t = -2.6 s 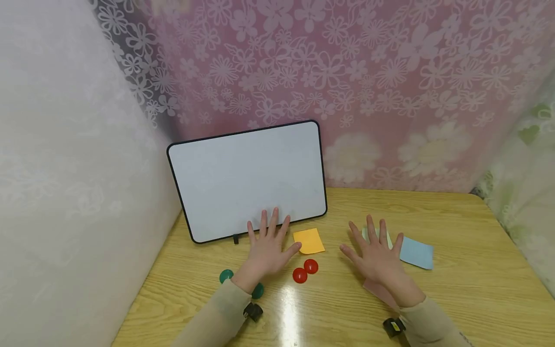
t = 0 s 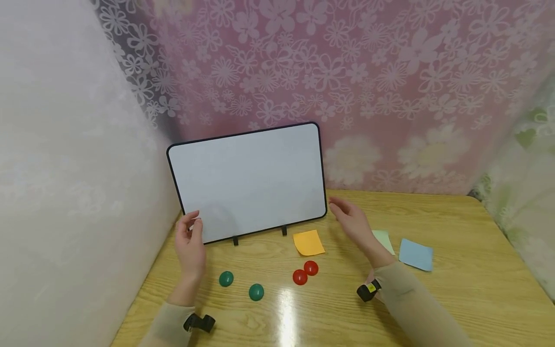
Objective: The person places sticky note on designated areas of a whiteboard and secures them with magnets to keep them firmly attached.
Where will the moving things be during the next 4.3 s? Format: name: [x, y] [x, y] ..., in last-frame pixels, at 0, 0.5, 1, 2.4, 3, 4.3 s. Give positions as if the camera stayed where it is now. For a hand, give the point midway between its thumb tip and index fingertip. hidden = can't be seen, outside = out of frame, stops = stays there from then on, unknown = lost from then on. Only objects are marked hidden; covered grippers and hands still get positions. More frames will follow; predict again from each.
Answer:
black-framed whiteboard: [251, 182] [251, 182] [251, 183] [251, 183] [258, 181] [286, 176]
left hand: [205, 216] [193, 214] [191, 218] [195, 225] [200, 219] [226, 206]
right hand: [336, 201] [334, 189] [332, 185] [331, 190] [336, 194] [362, 196]

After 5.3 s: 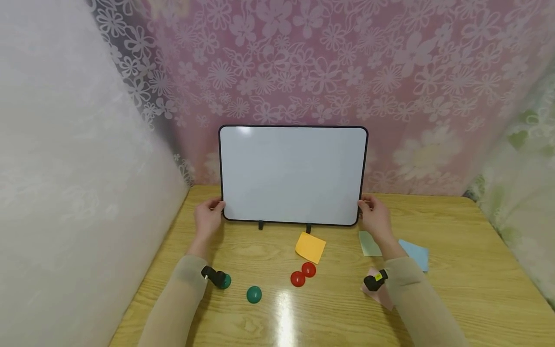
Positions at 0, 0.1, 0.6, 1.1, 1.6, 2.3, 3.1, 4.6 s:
left hand: [229, 200] [230, 199] [233, 198] [234, 199] [232, 200] [241, 217] [250, 247] [237, 281]
right hand: [365, 200] [365, 200] [368, 200] [368, 199] [371, 200] [355, 219] [335, 237] [326, 248]

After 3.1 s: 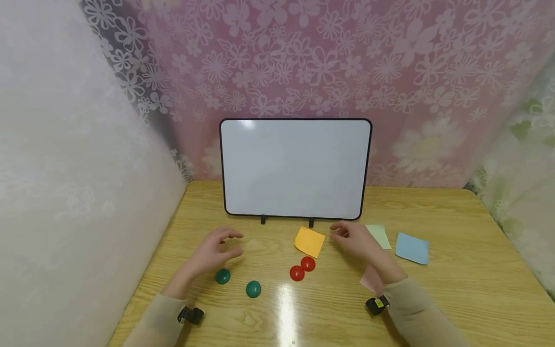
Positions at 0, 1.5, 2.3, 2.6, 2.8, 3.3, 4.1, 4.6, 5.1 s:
orange sticky note: [310, 242] [309, 241] [310, 240] [309, 241] [308, 240] [308, 240] [309, 240] [307, 239] [315, 222]
round green magnet: [223, 276] [223, 276] [224, 275] [223, 275] [223, 275] [226, 271] [231, 262] [236, 256] [253, 242]
left hand: [249, 243] [236, 277] [235, 277] [235, 277] [234, 277] [238, 272] [242, 263] [246, 257] [262, 244]
right hand: [335, 232] [325, 242] [326, 239] [325, 237] [324, 235] [323, 231] [324, 230] [322, 228] [332, 212]

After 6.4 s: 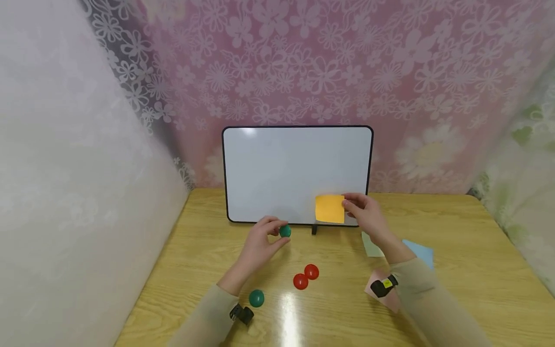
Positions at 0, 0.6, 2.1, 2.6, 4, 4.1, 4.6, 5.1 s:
orange sticky note: [330, 209] [336, 202] [344, 173] [342, 170] [344, 164] stops
round green magnet: [284, 231] [303, 216] [328, 175] [334, 163] [341, 152] [342, 153] stops
left hand: [294, 231] [313, 219] [336, 175] [342, 164] [347, 152] stops
right hand: [348, 199] [356, 193] [363, 165] [360, 162] [362, 155] stops

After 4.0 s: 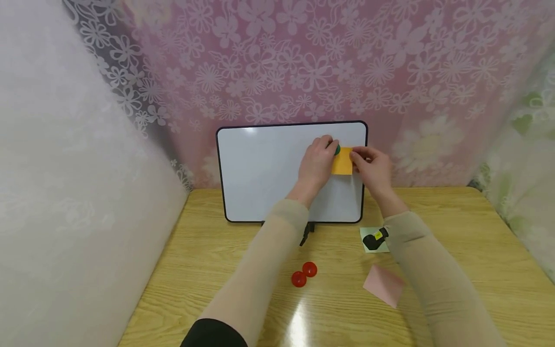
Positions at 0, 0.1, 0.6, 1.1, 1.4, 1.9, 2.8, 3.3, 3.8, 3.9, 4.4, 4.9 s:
left hand: [342, 148] [343, 148] [345, 150] [345, 150] [345, 151] [344, 150] [342, 166] [339, 187] [330, 223] [329, 231] [319, 253] [305, 269]
right hand: [357, 151] [357, 151] [357, 152] [357, 152] [357, 152] [360, 153] [355, 170] [353, 191] [350, 217] [350, 222] [358, 241] [371, 261]

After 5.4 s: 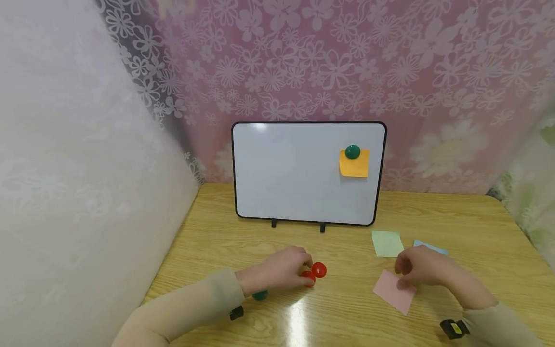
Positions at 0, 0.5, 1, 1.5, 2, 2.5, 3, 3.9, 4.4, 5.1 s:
pink sticky note: [395, 291] [395, 291] [395, 291] [398, 295] [399, 295] [394, 289] [393, 288] [385, 283] [388, 282] [382, 273]
right hand: [402, 276] [405, 279] [407, 281] [409, 282] [407, 280] [404, 276] [403, 274] [399, 271] [401, 269] [394, 260]

